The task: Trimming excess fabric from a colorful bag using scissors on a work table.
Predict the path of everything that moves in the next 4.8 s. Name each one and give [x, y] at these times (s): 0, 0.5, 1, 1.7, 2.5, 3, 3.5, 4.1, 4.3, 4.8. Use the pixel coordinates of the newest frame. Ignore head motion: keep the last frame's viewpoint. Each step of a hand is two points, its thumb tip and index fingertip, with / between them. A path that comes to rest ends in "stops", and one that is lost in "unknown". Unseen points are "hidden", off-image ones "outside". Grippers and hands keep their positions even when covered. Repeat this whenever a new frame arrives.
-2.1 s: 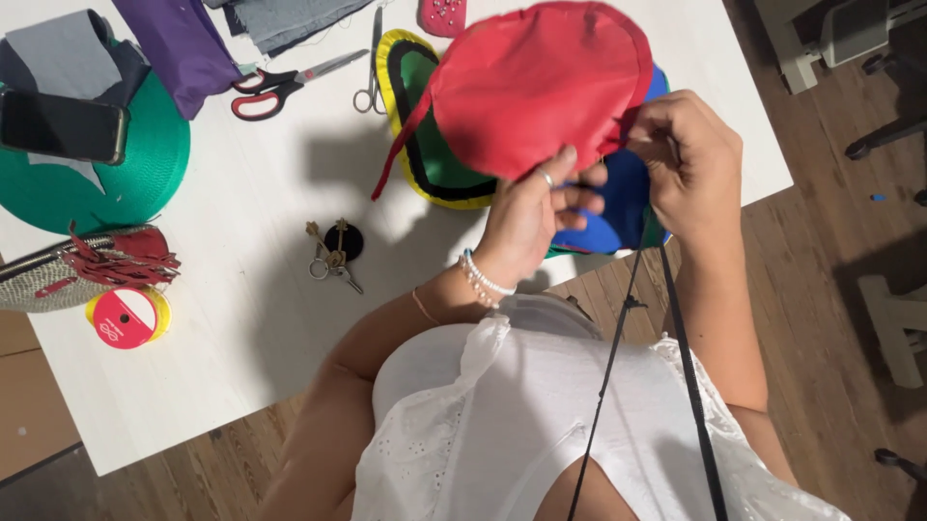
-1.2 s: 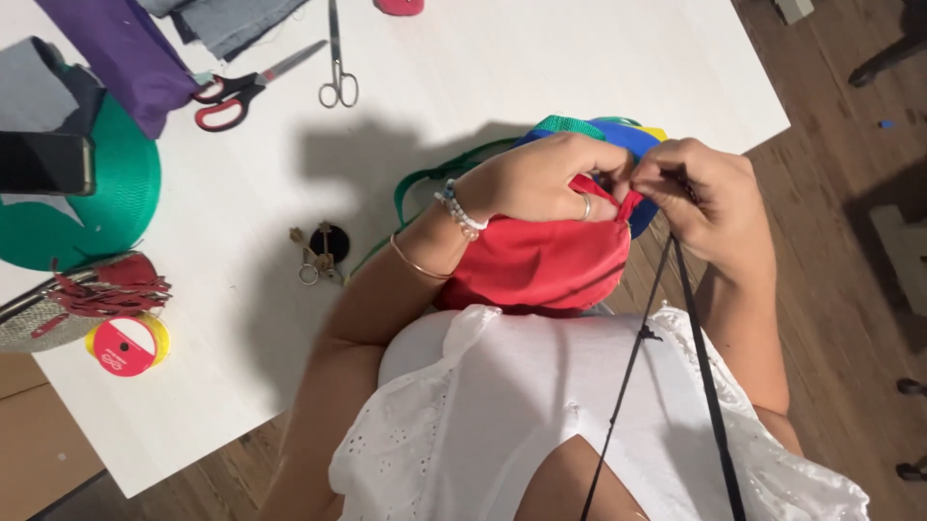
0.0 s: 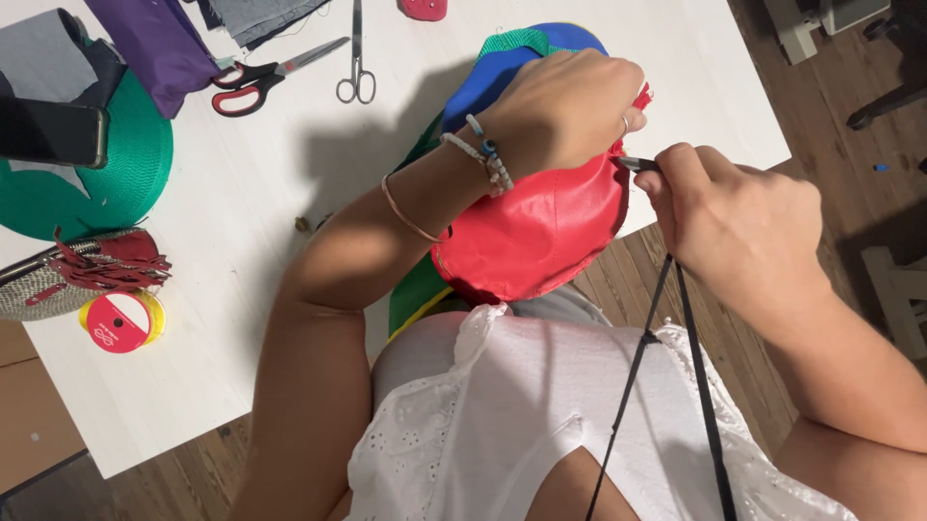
colorful fabric bag with red round end: [529, 195] [531, 194] [534, 193] [526, 187] [524, 190] [529, 193] [531, 194] [525, 194] [523, 201] [532, 254]
thread snips on black cord: [646, 166] [649, 164] [651, 163] [649, 160] [624, 170] [638, 165] [637, 167] [667, 163] [657, 177] [733, 123]
left hand: [634, 117]/[606, 121] [639, 122]/[592, 114] [637, 115]/[595, 115] [623, 102]/[583, 119] [631, 101]/[596, 115] [636, 108]/[591, 122] [642, 104]/[600, 121] [583, 189]/[604, 150] [593, 200]/[557, 165] [588, 272]/[573, 242]
right hand: [648, 170]/[691, 183] [652, 169]/[691, 184] [648, 168]/[693, 181] [647, 170]/[681, 169] [620, 173]/[653, 180] [634, 177]/[673, 178] [634, 174]/[666, 181] [611, 171]/[614, 164] [645, 158]/[613, 163] [719, 90]/[689, 96]

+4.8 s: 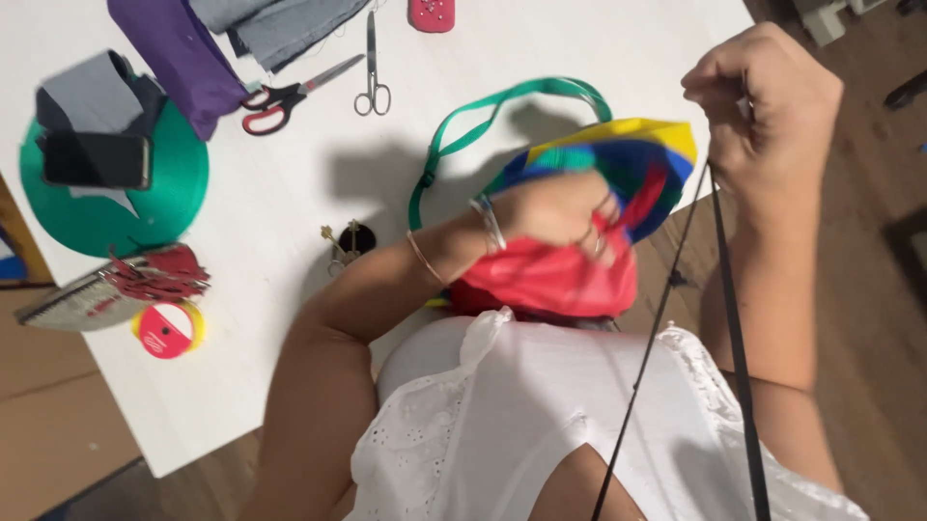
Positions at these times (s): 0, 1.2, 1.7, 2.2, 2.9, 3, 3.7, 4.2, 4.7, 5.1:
colorful fabric bag with red round end: [550, 253] [511, 235] [516, 224] [513, 196] [523, 203] [523, 203] [526, 208] [529, 209] [534, 206] [535, 204]
thread snips on black cord: [742, 113] [623, 177] [632, 166] [666, 232] [620, 174] [621, 173] [624, 177] [620, 175] [627, 176] [625, 183]
left hand: [607, 268]/[590, 239] [544, 134]/[528, 160] [604, 170]/[559, 158] [575, 138]/[549, 145] [602, 146]/[546, 130] [604, 144]/[548, 128] [614, 143]/[557, 133] [620, 138]/[572, 143] [619, 126]/[581, 142] [617, 119]/[578, 138]
right hand: [726, 81]/[695, 89] [574, 175]/[561, 165] [583, 168]/[576, 175] [644, 234]/[628, 201] [625, 182]/[660, 185] [628, 180]/[666, 188] [635, 181]/[667, 184] [622, 179]/[654, 182] [632, 182]/[669, 181] [631, 185]/[664, 187]

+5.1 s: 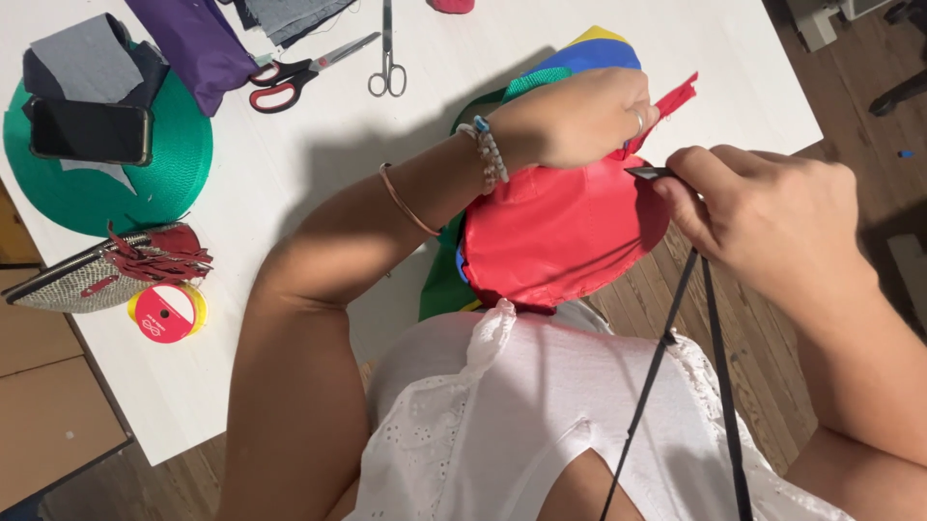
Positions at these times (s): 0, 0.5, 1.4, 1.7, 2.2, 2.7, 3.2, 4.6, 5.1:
colorful fabric bag with red round end: [563, 192] [563, 196] [569, 215] [571, 214] [577, 206] [580, 199] [582, 196] [584, 202] [580, 207]
thread snips on black cord: [656, 174] [656, 169] [710, 181] [703, 155] [752, 182] [675, 164] [673, 163] [677, 173] [670, 176]
left hand: [652, 109]/[613, 126] [661, 116]/[629, 135] [631, 216]/[640, 169] [640, 217]/[666, 168] [653, 131]/[622, 138] [664, 123]/[627, 133] [673, 125]/[634, 133] [676, 122]/[637, 137] [681, 128]/[643, 139]
right hand: [664, 175]/[695, 178] [658, 174]/[695, 174] [682, 162]/[660, 170] [669, 144]/[653, 148] [749, 227]/[728, 152] [673, 165]/[721, 182] [665, 167]/[718, 183] [677, 176]/[729, 192] [665, 180]/[715, 195]

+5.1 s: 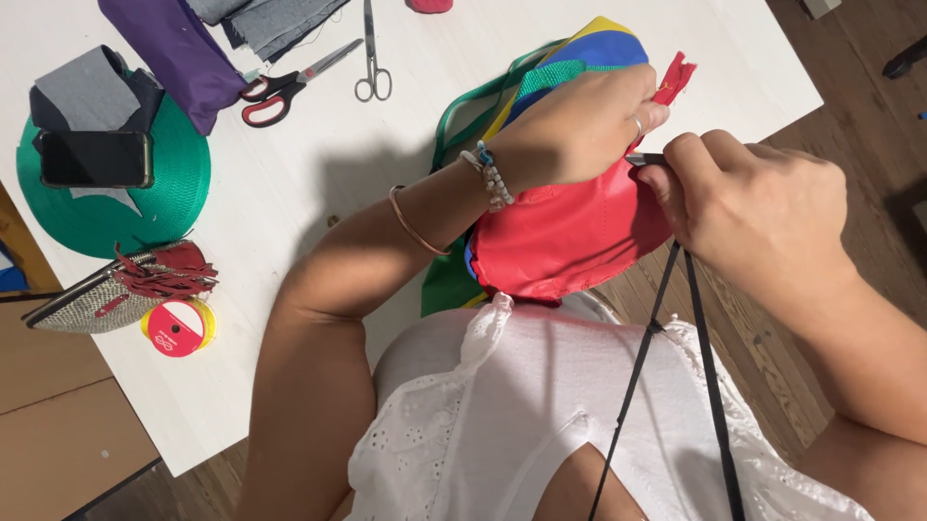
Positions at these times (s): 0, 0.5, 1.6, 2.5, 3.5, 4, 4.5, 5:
colorful fabric bag with red round end: [565, 197] [570, 195] [565, 195] [541, 187] [514, 177] [522, 185] [537, 198] [549, 187]
thread snips on black cord: [653, 159] [660, 162] [650, 170] [650, 188] [612, 126] [635, 122] [660, 144] [712, 233]
left hand: [659, 110]/[623, 123] [661, 104]/[623, 125] [668, 101]/[631, 118] [558, 27]/[539, 43] [546, 37]/[539, 46] [567, 83]/[570, 97] [624, 53]/[585, 77] [601, 54]/[581, 60]
right hand: [648, 164]/[700, 174] [657, 166]/[708, 178] [644, 176]/[700, 184] [609, 171]/[645, 209] [553, 144]/[556, 123] [581, 133]/[603, 129] [614, 133]/[634, 166] [662, 219]/[667, 232]

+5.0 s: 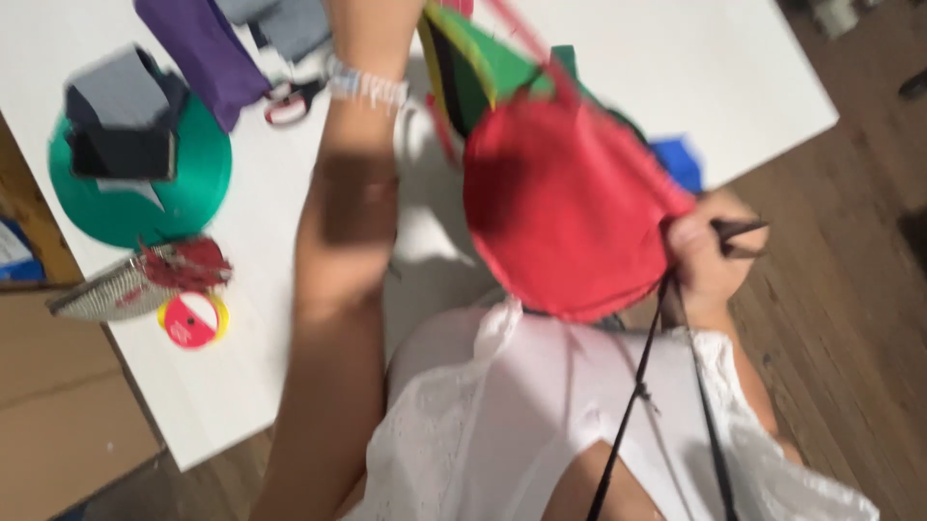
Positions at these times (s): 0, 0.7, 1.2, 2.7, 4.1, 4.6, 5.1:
colorful fabric bag with red round end: [569, 188] [587, 202] [599, 208] [602, 220] [620, 225] [613, 221] [614, 218]
thread snips on black cord: [731, 239] [733, 217] [721, 145] [695, 174] [703, 177] [690, 170] [699, 166]
left hand: [627, 58]/[607, 63] [616, 157]/[605, 137] [677, 114]/[620, 116] [696, 123]/[648, 126] [725, 119]/[679, 124] [706, 119]/[663, 124] [712, 109]/[666, 116]
right hand: [681, 224]/[685, 237] [686, 205]/[699, 201] [656, 149]/[667, 152] [710, 181]/[739, 183] [721, 185]/[743, 185] [697, 177]/[744, 185] [716, 171]/[754, 175]

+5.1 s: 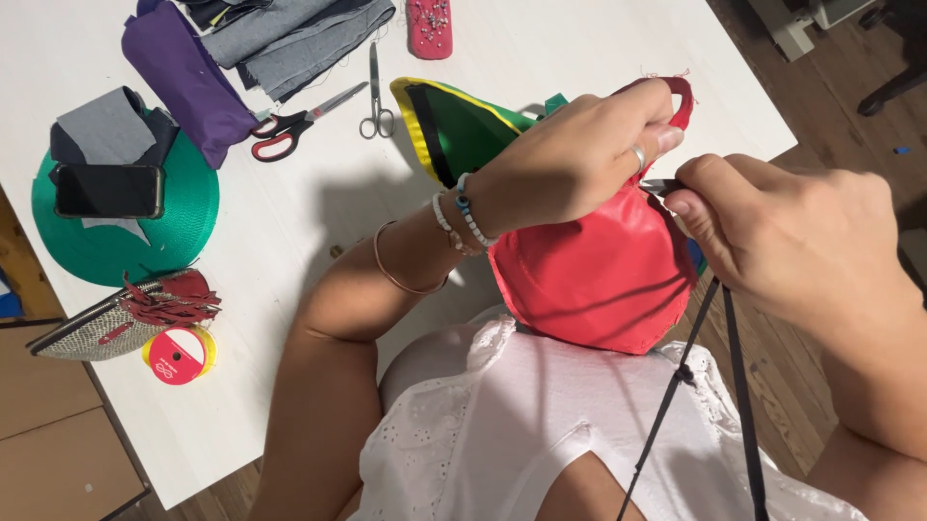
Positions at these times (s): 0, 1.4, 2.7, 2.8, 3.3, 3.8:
thread snips on black cord: [666, 187] [669, 189] [742, 205] [744, 197] [738, 188] [733, 217]
left hand: [671, 137]/[631, 143] [663, 141]/[637, 140] [610, 77]/[581, 104] [632, 81]/[605, 107] [670, 146]/[646, 170] [712, 138]/[677, 184]
right hand: [681, 192]/[717, 194] [675, 196]/[727, 211] [671, 201]/[685, 216] [683, 197]/[689, 213] [697, 212]/[742, 170] [735, 233]/[772, 233]

